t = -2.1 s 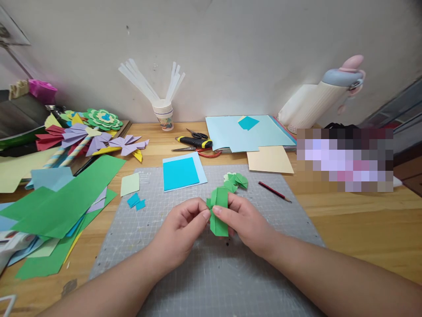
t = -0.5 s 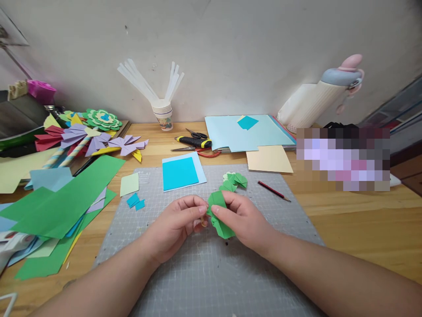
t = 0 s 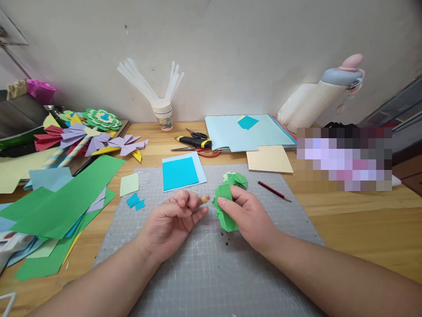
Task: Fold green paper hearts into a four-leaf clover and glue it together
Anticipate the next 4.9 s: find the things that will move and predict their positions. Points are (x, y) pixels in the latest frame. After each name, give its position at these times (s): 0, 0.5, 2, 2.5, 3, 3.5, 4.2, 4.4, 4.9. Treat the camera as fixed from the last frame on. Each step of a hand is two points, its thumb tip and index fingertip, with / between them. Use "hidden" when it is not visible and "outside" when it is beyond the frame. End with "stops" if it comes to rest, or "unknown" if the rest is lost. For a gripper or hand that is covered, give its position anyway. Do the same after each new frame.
folded green paper heart: (225, 208) (225, 208) (220, 217) (219, 218) (219, 222) (220, 221) (219, 218) (218, 219) (215, 220)
left hand: (191, 216)/(181, 209) (194, 203)/(183, 198) (211, 211)/(204, 217) (211, 212)/(205, 218) (213, 216)/(203, 222) (214, 211)/(205, 226) (213, 214)/(206, 217) (211, 216)/(204, 218) (209, 212)/(203, 218)
right hand: (218, 198)/(226, 209) (217, 199)/(226, 210) (211, 210)/(217, 219) (211, 212)/(217, 221) (210, 215)/(217, 224) (209, 212)/(218, 222) (212, 212)/(220, 220) (212, 215)/(223, 224) (211, 213)/(219, 223)

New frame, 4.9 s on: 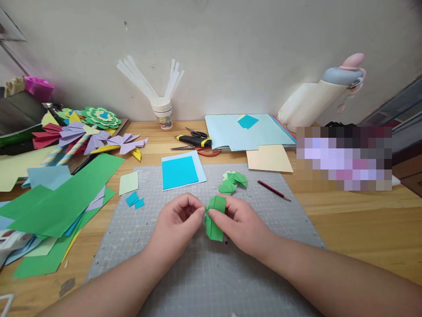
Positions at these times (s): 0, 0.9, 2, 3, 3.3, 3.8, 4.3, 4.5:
left hand: (208, 210)/(203, 216) (210, 206)/(206, 215) (212, 206)/(211, 213) (209, 204)/(207, 214) (211, 205)/(209, 214) (211, 205)/(207, 216) (209, 209)/(205, 222) (210, 210)/(203, 225)

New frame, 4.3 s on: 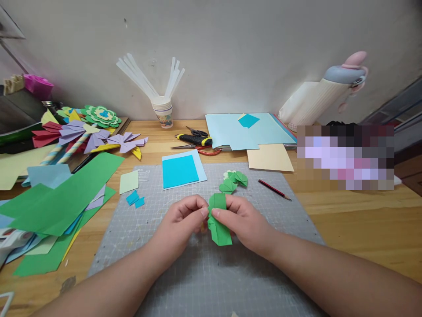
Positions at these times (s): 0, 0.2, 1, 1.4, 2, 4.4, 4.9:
folded green paper heart: (219, 219) (219, 221) (218, 219) (219, 217) (217, 219) (221, 191) (223, 200)
left hand: (210, 208)/(206, 221) (211, 209)/(203, 224) (209, 209)/(201, 223) (212, 213)/(205, 217) (209, 210)/(201, 223) outside/(222, 249) (226, 258)/(191, 278)
right hand: (211, 211)/(216, 223) (209, 213)/(217, 224) (209, 212)/(215, 222) (210, 209)/(214, 219) (208, 212)/(213, 223) (216, 194)/(224, 203) (215, 192)/(225, 202)

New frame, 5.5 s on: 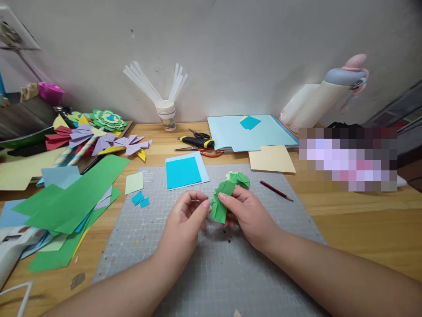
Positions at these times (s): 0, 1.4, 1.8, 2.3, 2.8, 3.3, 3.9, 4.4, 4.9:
folded green paper heart: (222, 201) (222, 206) (217, 210) (219, 203) (221, 207) (221, 207) (222, 208) (217, 208) (215, 211)
left hand: (211, 201)/(206, 201) (206, 205)/(210, 209) (205, 210)/(206, 214) (209, 197)/(213, 201) (214, 202)/(212, 206) (214, 201)/(213, 206) (215, 202)/(212, 208) (212, 199)/(208, 206) (216, 201)/(210, 208)
right hand: (218, 194)/(219, 205) (216, 203)/(219, 205) (215, 210)/(219, 212) (220, 199)/(222, 200) (219, 203)/(224, 207) (220, 203)/(225, 206) (220, 206)/(226, 209) (219, 203)/(223, 208) (217, 206)/(220, 209)

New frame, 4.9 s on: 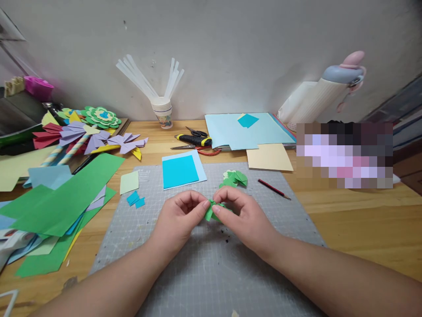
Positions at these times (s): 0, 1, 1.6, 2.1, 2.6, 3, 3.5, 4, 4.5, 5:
folded green paper heart: (212, 211) (209, 222) (211, 214) (211, 219) (214, 216) (207, 204) (199, 208) (199, 205) (199, 206) (210, 223)
left hand: (213, 202)/(207, 208) (216, 208)/(208, 212) (206, 198)/(205, 205) (213, 205)/(207, 210) (207, 198)/(207, 207) (205, 199)/(202, 203) (208, 204)/(204, 207) (207, 202)/(202, 206) (205, 203)/(201, 207) (213, 215)/(208, 219)
right hand: (214, 206)/(217, 210) (213, 207)/(218, 216) (217, 197)/(219, 205) (215, 205)/(217, 212) (218, 200)/(220, 207) (214, 203)/(216, 207) (213, 204)/(217, 211) (216, 204)/(218, 213) (214, 210)/(222, 219) (217, 208)/(223, 214)

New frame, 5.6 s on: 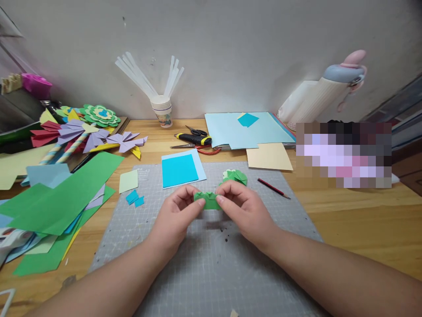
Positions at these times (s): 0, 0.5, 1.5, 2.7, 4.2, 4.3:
folded green paper heart: (208, 201) (209, 193) (211, 190) (212, 194) (213, 206) (213, 206)
left hand: (207, 200)/(199, 203) (213, 204)/(204, 209) (210, 200)/(204, 208) (209, 199)/(203, 210) (210, 198)/(212, 207) (209, 197)/(210, 203)

